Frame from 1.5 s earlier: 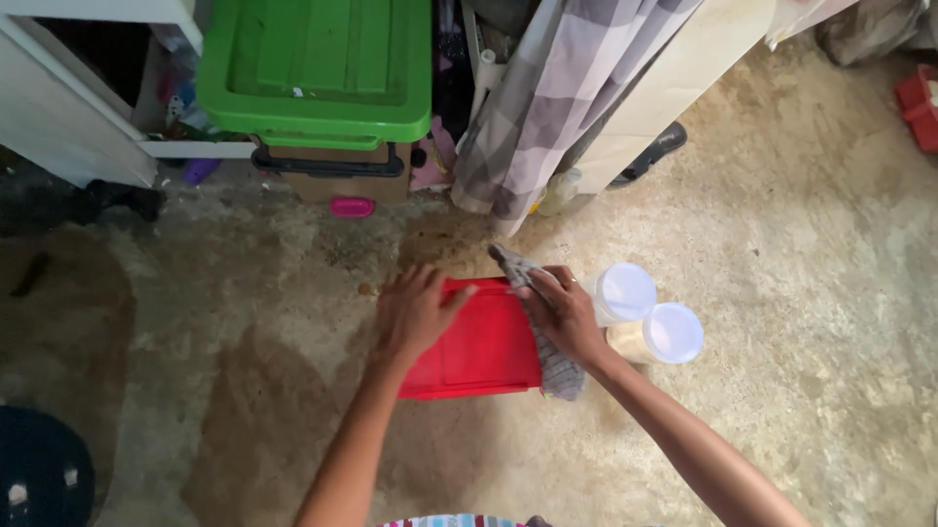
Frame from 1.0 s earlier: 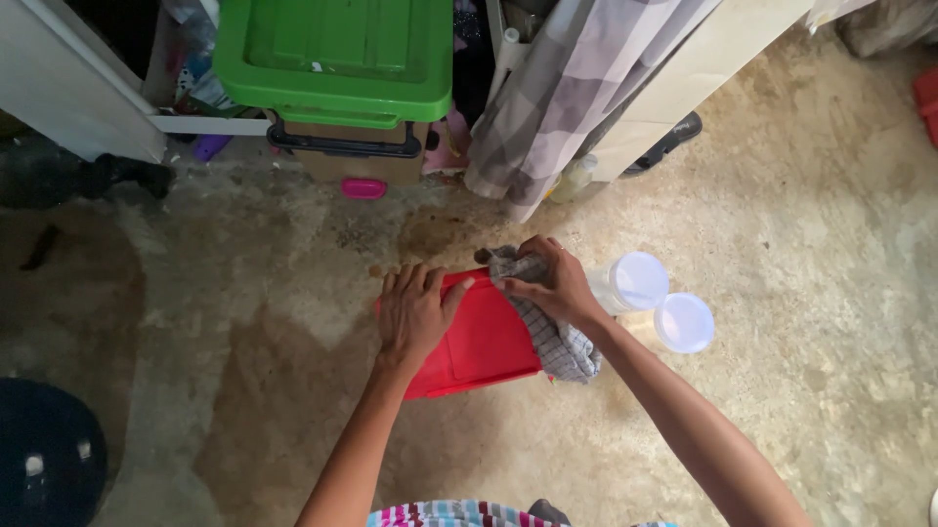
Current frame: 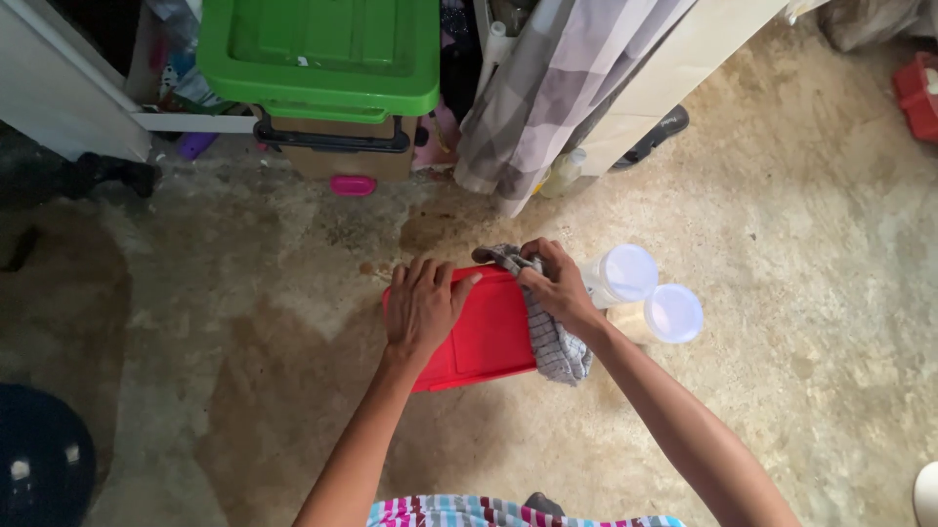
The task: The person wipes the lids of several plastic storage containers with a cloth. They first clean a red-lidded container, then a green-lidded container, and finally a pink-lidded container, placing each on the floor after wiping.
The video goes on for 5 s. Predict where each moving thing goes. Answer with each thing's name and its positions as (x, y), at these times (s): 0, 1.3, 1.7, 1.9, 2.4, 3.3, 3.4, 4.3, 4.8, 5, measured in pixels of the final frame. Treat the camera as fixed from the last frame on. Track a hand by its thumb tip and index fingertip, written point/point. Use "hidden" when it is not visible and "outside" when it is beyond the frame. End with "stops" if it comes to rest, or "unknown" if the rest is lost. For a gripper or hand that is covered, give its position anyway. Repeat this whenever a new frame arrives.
yellow container with red lid: (469, 328) (470, 314) (466, 307) (464, 308) (469, 301) (462, 277) (465, 281) (465, 270) (463, 276) (465, 266)
grey checked cloth: (548, 322) (542, 253) (539, 244) (546, 257) (552, 273) (552, 236) (523, 234) (520, 292) (503, 288) (517, 324)
left hand: (481, 276)/(450, 271) (465, 259)/(440, 265) (451, 255)/(435, 262) (450, 251)/(434, 259) (449, 246)/(431, 253) (417, 271)/(406, 281) (418, 279)/(411, 286) (421, 290)/(420, 290) (418, 283)/(419, 288) (417, 281)/(422, 290)
right hand: (513, 277)/(515, 259) (513, 266)/(509, 256) (512, 253)/(512, 253) (498, 255)/(496, 250) (542, 291)/(540, 291) (461, 214)/(459, 207) (427, 213)/(431, 211) (433, 298)/(429, 291) (488, 315)/(477, 304) (442, 336)/(441, 330)

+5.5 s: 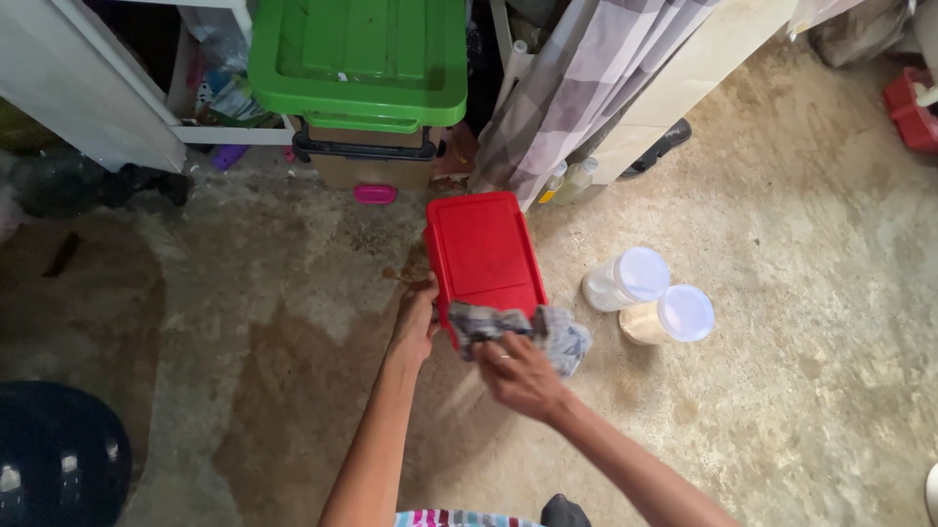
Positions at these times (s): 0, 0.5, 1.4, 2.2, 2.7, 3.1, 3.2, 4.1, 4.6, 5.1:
yellow container with red lid: (487, 266) (489, 272) (496, 260) (500, 250) (500, 255) (499, 259) (497, 259) (496, 258) (495, 262) (489, 263)
grey checked cloth: (528, 332) (487, 341) (564, 310) (562, 276) (557, 295) (562, 291) (562, 292) (568, 263) (561, 285) (555, 293)
left hand: (436, 271)/(443, 286) (438, 269)/(445, 288) (522, 269)/(485, 231) (528, 261)/(488, 225) (530, 263)/(488, 225) (526, 267)/(487, 228) (525, 267)/(488, 228) (521, 265)/(488, 229) (508, 257)/(484, 223) (497, 261)/(478, 227)
right hand: (480, 356)/(481, 354) (460, 366)/(461, 362) (549, 283)/(545, 275) (563, 282)/(560, 275) (554, 291)/(553, 288) (552, 296)/(551, 288) (554, 302)/(552, 295) (538, 257)/(534, 239) (516, 220)/(507, 200) (550, 330)/(546, 316)

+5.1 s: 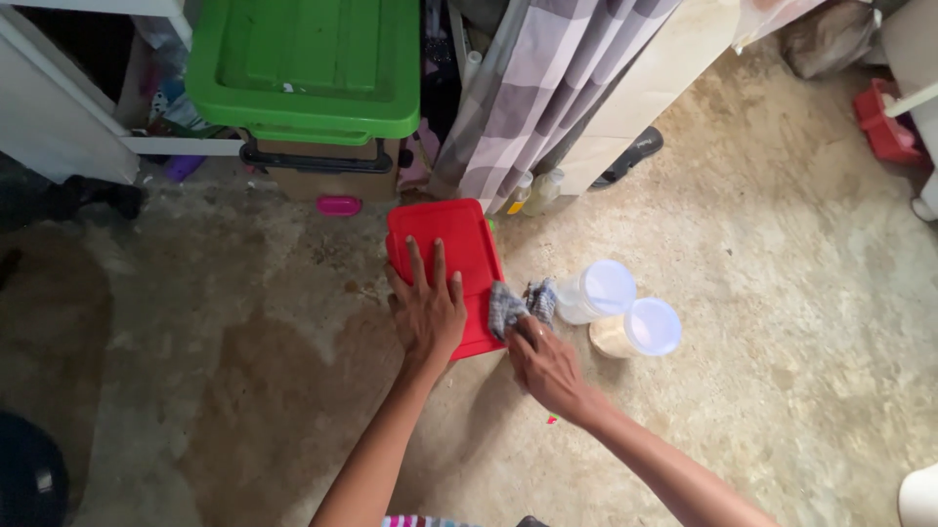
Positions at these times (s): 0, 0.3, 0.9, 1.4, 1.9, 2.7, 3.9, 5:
yellow container with red lid: (447, 277) (449, 281) (445, 287) (452, 290) (459, 305) (458, 356) (450, 300) (453, 301)
grey checked cloth: (516, 306) (513, 297) (504, 306) (504, 334) (595, 285) (440, 263) (491, 286) (526, 356)
left hand: (456, 275)/(436, 240) (416, 265)/(395, 250) (417, 271)/(395, 251) (416, 270)/(394, 258) (423, 280)/(414, 287) (420, 338)/(412, 313) (391, 282)/(406, 286) (413, 296)/(403, 291)
right hand: (511, 344)/(508, 329) (483, 323)/(482, 316) (493, 321)/(493, 296) (492, 359)/(484, 343) (591, 266)/(605, 228) (452, 284)/(454, 277) (400, 263)/(393, 250) (528, 322)/(525, 311)

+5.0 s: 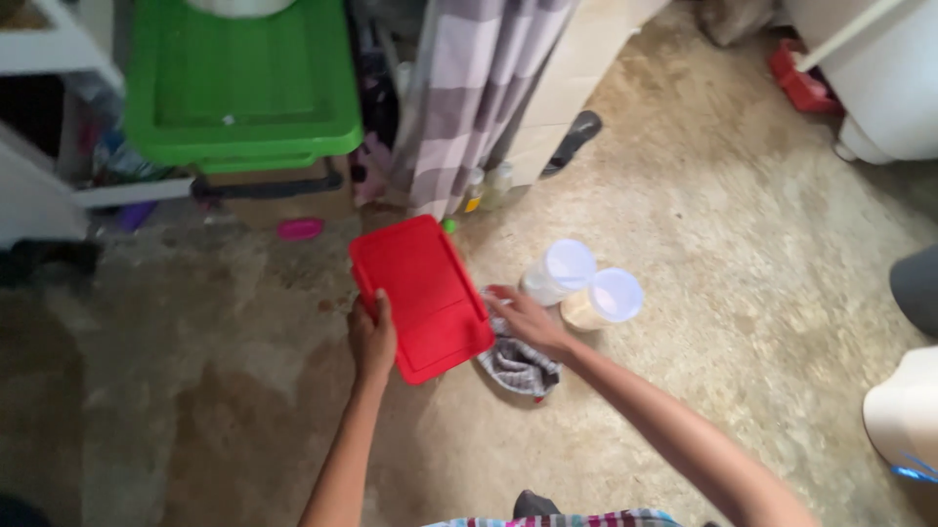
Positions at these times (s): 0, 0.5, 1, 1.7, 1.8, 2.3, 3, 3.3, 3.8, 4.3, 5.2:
yellow container with red lid: (421, 297) (455, 306) (662, 141) (605, 195) (603, 198) (581, 181) stops
round container with pink lid: (240, 7) (240, 7) (240, 7) (240, 7) (240, 7) (240, 7) outside outside outside (302, 120) (743, 381)
left hand: (382, 298)/(373, 297) (412, 274)/(406, 286) (650, 87)/(631, 102) (583, 164)/(578, 169) (580, 167)/(572, 176) (449, 182)/(447, 180) (233, 93)/(182, 77) (232, 96)/(173, 74) (169, 84)/(148, 60) (128, 80)/(201, 61) (681, 383)/(672, 331)
right hand: (491, 301)/(489, 293) (499, 317)/(502, 324) (677, 197)/(665, 193) (611, 224)/(607, 225) (611, 225)/(604, 227) (555, 202)/(584, 175) outside outside outside (474, 119)/(454, 142) (858, 443)/(835, 438)

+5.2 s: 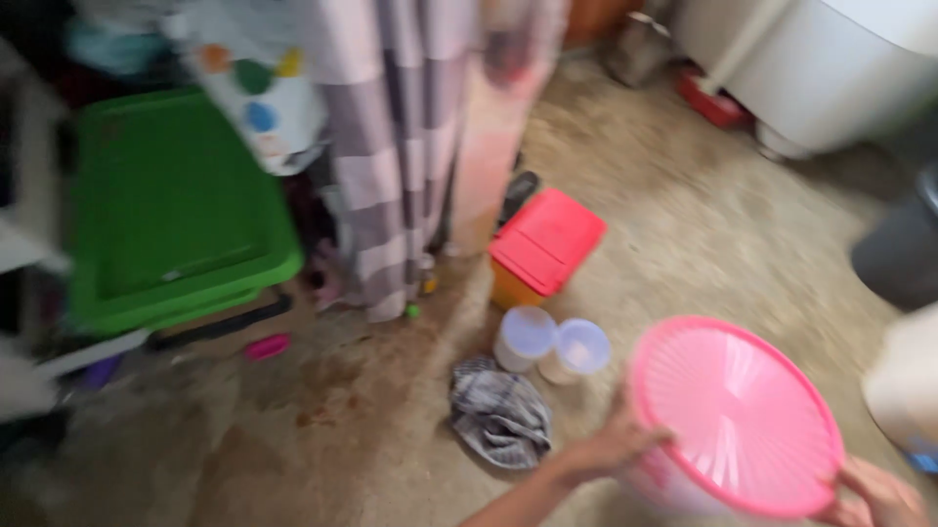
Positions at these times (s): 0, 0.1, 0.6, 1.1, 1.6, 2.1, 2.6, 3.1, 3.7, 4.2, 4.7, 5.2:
round container with pink lid: (728, 419) (729, 410) (697, 417) (707, 404) (709, 397) (687, 401) (694, 380) (696, 389) (610, 409) stops
storage box with green lid: (176, 208) (176, 208) (176, 208) (176, 208) (176, 208) (176, 208) (176, 208) (176, 208) (176, 208) (179, 192) (165, 221) (176, 331)
left hand: (666, 437)/(652, 380) (669, 441)/(646, 377) (653, 420)/(639, 367) (635, 393)/(630, 357) (653, 342)/(636, 337) (662, 341)/(642, 336) (684, 320)/(648, 320) (671, 331)/(652, 327) (418, 306)/(403, 312) (139, 270)/(134, 272) (118, 295)/(133, 323) (109, 395)/(107, 451)
right hand: (856, 460)/(835, 457) (876, 451)/(856, 446) (762, 480)/(759, 467) (752, 463)/(761, 457) (676, 384)/(684, 352) (683, 336)/(699, 334) (687, 314)/(697, 343) (683, 316)/(685, 337) (551, 319)/(565, 300) (295, 237)/(314, 242) (288, 255)/(315, 261) (342, 351)/(345, 356)

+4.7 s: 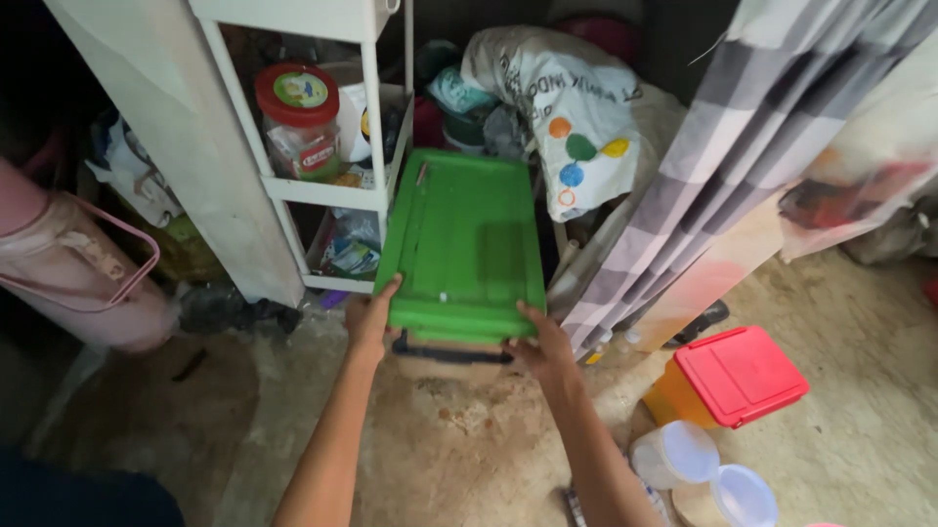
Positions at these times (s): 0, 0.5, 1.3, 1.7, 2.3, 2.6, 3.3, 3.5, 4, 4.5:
grey checked cloth: (616, 505) (616, 505) (616, 505) (616, 505) (616, 505) (616, 505) (616, 505) outside (668, 446) (481, 504)
storage box with green lid: (463, 246) (456, 324) (476, 372) (506, 427) (547, 474) (529, 468) (491, 466) (495, 469) (504, 466) (515, 463)
left hand: (399, 282)/(389, 305) (382, 358)/(363, 399) (422, 330)/(412, 356) (438, 380)/(427, 409) (472, 445)/(473, 460) (459, 443)/(460, 457) (433, 425)/(419, 463) (432, 398)/(423, 438) (429, 383)/(431, 381) (433, 392)/(433, 385)
right hand: (523, 303)/(530, 314) (548, 408)/(539, 412) (562, 397)/(563, 409) (639, 474)/(635, 504) outside outside (631, 518)/(630, 520) outside/(600, 493) (664, 446)/(659, 416) outside

